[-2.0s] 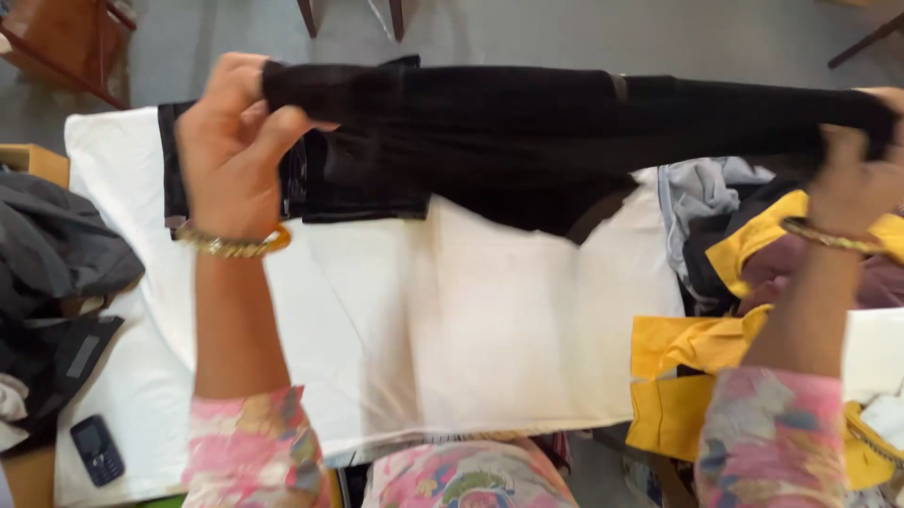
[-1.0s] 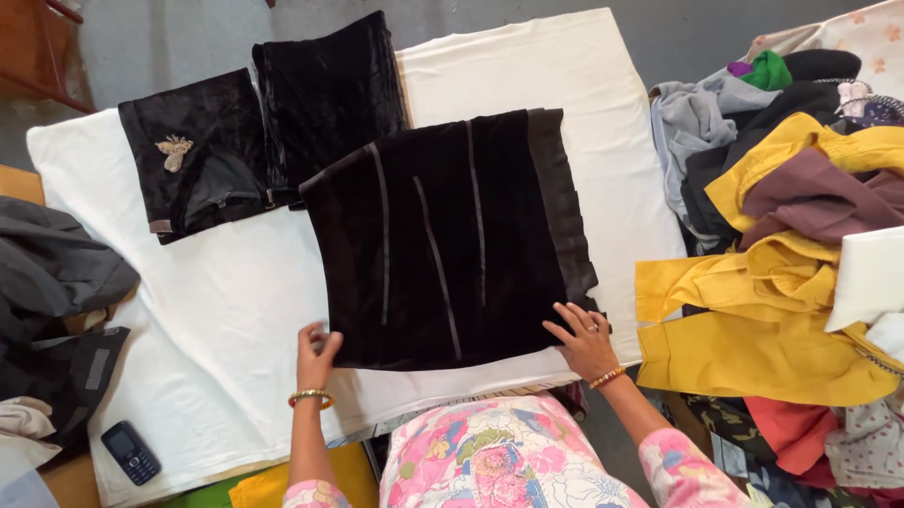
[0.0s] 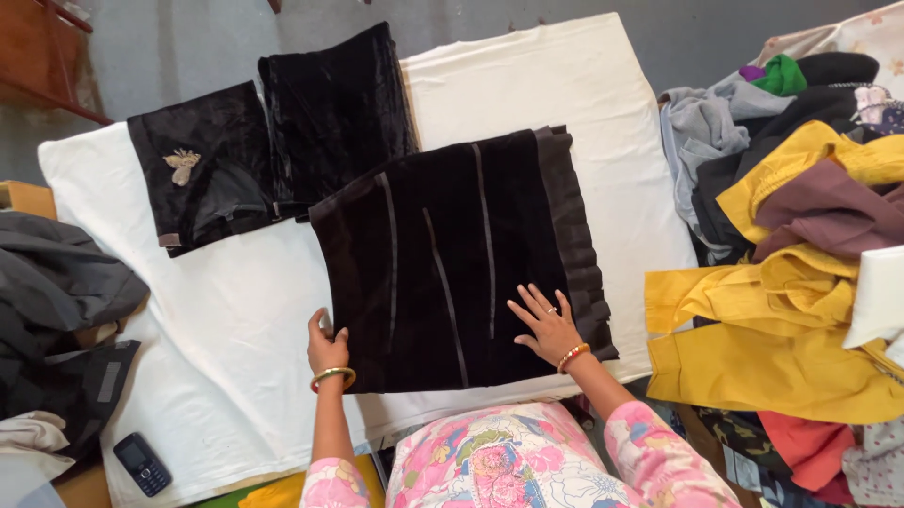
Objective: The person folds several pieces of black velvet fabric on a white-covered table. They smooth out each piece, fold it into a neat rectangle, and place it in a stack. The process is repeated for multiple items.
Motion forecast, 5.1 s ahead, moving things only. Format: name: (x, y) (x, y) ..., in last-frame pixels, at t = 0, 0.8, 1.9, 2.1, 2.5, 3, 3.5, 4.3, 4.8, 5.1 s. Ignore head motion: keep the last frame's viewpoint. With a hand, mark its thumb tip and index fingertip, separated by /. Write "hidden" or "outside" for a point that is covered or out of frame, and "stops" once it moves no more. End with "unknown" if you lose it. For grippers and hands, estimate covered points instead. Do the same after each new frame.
black velvet skirt with satin trim: (455, 261) (463, 269) (462, 269) (462, 265) (459, 256) (474, 311) (467, 275) (470, 264) (458, 283) (460, 287)
left hand: (346, 333)/(321, 311) (402, 309)/(384, 281) (357, 302)/(344, 302) (365, 352)/(354, 347) (337, 338)/(341, 319) (339, 451)/(341, 431) (331, 298)/(329, 310) (366, 296)/(361, 297) (337, 317)/(330, 311) (375, 330)/(352, 307)
right hand: (513, 339)/(509, 304) (566, 288)/(585, 257) (521, 308)/(526, 274) (534, 355)/(534, 321) (606, 316)/(595, 299) (669, 372)/(648, 360) (577, 210)/(579, 195) (573, 280)/(558, 289) (588, 283)/(602, 276) (583, 293)/(604, 275)

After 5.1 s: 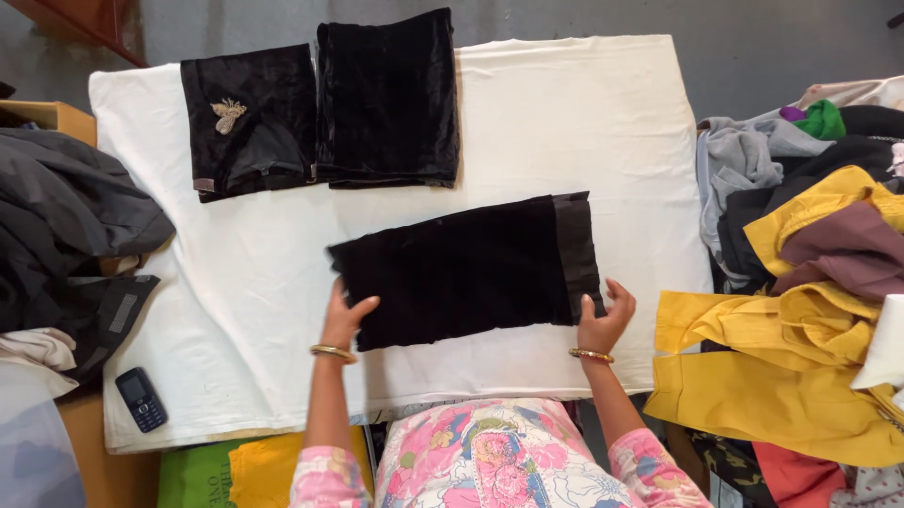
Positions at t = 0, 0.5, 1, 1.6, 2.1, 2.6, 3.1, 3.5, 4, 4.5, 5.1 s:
black velvet skirt with satin trim: (466, 271) (509, 259) (502, 257) (498, 258) (497, 260) (496, 261) (494, 262) (466, 279) (439, 284) (459, 278) (459, 282)
left hand: (377, 298)/(357, 274) (459, 281)/(457, 263) (488, 280)/(487, 245) (438, 288)/(413, 273) (489, 288)/(478, 249) (490, 291)/(481, 253) (421, 286)/(405, 275) (407, 302)/(389, 284) (424, 342)/(403, 292) (489, 334)/(490, 303) (448, 318)/(420, 298)
right hand: (584, 295)/(607, 280) (491, 286)/(511, 255) (488, 303)/(488, 273) (484, 303)/(481, 277) (514, 271)/(528, 236) (519, 267)/(535, 233) (522, 257)/(534, 230) (453, 246)/(455, 217) (416, 260)/(427, 226) (502, 244)/(508, 237) (487, 242)/(488, 200)

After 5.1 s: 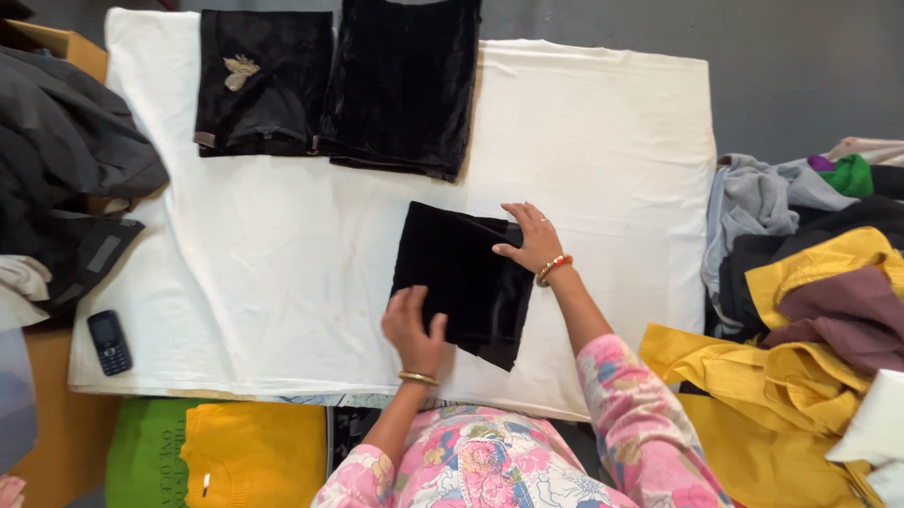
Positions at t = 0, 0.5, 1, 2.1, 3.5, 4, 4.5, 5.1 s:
black velvet skirt with satin trim: (460, 282) (457, 276) (422, 254) (380, 262) (251, 48) stops
left hand: (443, 318)/(419, 292) (401, 294)/(372, 277) (406, 291)/(364, 292) (350, 308)/(327, 272) (35, 286)/(9, 253) unknown
right hand: (497, 248)/(506, 206) (493, 255)/(501, 228) (472, 263)/(496, 237) (426, 293)/(435, 251) (354, 238)/(348, 206) (403, 274)/(403, 244) (406, 281)/(402, 251) (525, 291)/(530, 277)

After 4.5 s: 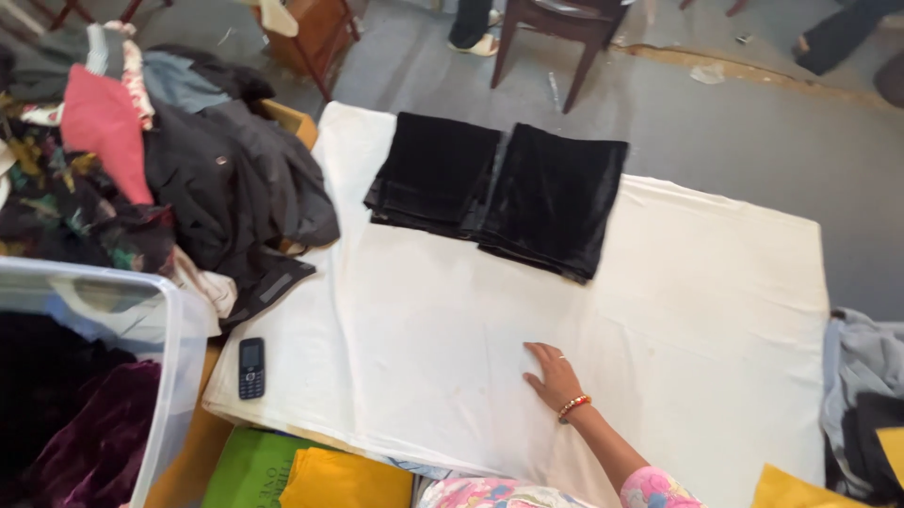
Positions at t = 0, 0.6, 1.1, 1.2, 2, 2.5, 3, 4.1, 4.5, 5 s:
plain black velvet skirt: hidden (563, 344) (550, 351) (552, 348) (568, 345) (593, 357) (563, 359) (900, 387) outside (701, 315)
left hand: (104, 449)/(107, 420) (669, 443)/(674, 407) (483, 355)/(480, 339) (497, 356)/(495, 342) (573, 413)/(588, 381) (561, 370)/(572, 358) (535, 388)/(531, 382) (757, 221)/(814, 189) outside (561, 168)/(582, 147)
right hand: (527, 374)/(528, 344) (631, 410)/(634, 396) (631, 407)/(669, 383) (627, 403)/(662, 379) (665, 417)/(677, 396) (719, 389)/(724, 379) (643, 399)/(667, 388) outside outside (611, 462)/(609, 446)

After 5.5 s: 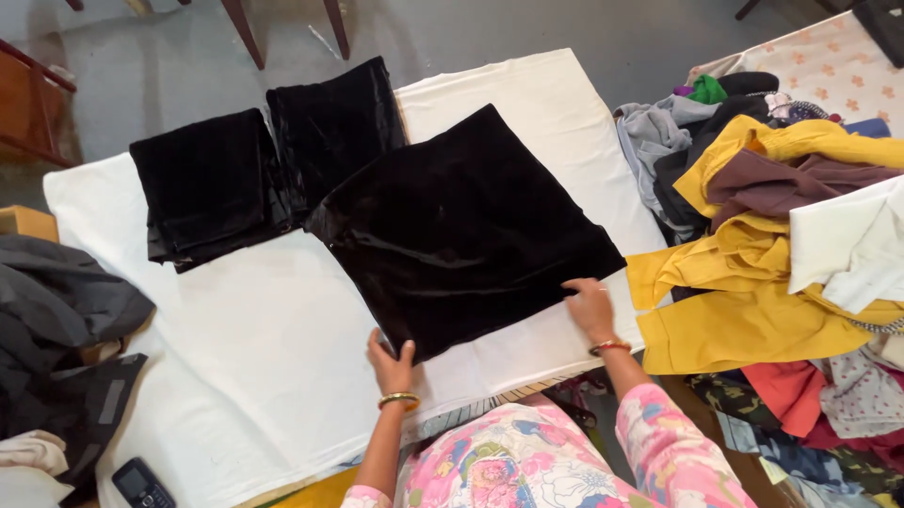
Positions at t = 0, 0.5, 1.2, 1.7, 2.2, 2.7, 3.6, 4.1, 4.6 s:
plain black velvet skirt: (459, 237) (460, 235) (460, 271) (450, 272) (447, 276) (478, 269) (475, 301) (469, 283) (449, 273)
left hand: (406, 340)/(373, 326) (407, 338)/(394, 324) (384, 396)/(369, 386) (373, 403)/(355, 384) (375, 395)/(376, 394) (345, 393)/(340, 382) (395, 458)/(391, 429) (405, 395)/(389, 384) (341, 326)/(315, 327)
right hand: (565, 298)/(565, 284) (605, 257)/(624, 239) (592, 304)/(603, 277) (585, 288)/(592, 278) (567, 301)/(574, 288) (649, 269)/(658, 257) (638, 313)/(624, 301) (620, 265)/(598, 255) (515, 185)/(527, 165)

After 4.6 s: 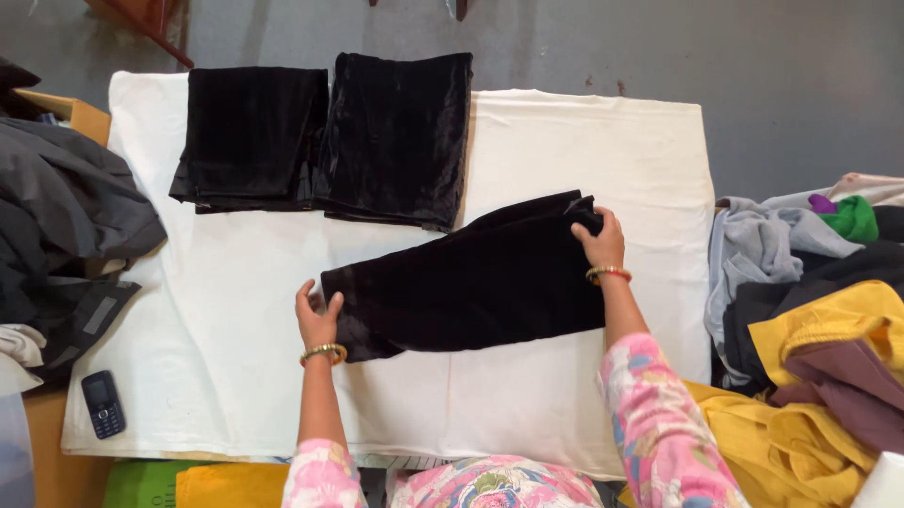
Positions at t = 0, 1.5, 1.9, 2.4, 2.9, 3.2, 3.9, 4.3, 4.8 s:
plain black velvet skirt: (466, 286) (464, 332) (470, 318) (505, 246) (480, 316) (483, 305) (468, 310) (476, 311) (462, 292)
left hand: (338, 294)/(313, 283) (346, 330)/(341, 326) (326, 320)/(314, 307) (233, 329)/(251, 312) (354, 452)/(363, 439) (352, 427)/(353, 415) (287, 411)/(288, 398) (348, 419)/(346, 408) (328, 288)/(313, 281)
right hand: (574, 225)/(596, 209) (576, 275)/(572, 264) (627, 256)/(632, 247) (814, 270)/(820, 246) (646, 391)/(638, 374) (661, 350)/(658, 337) (729, 398)/(721, 378) (654, 388)/(647, 377) (573, 227)/(583, 209)

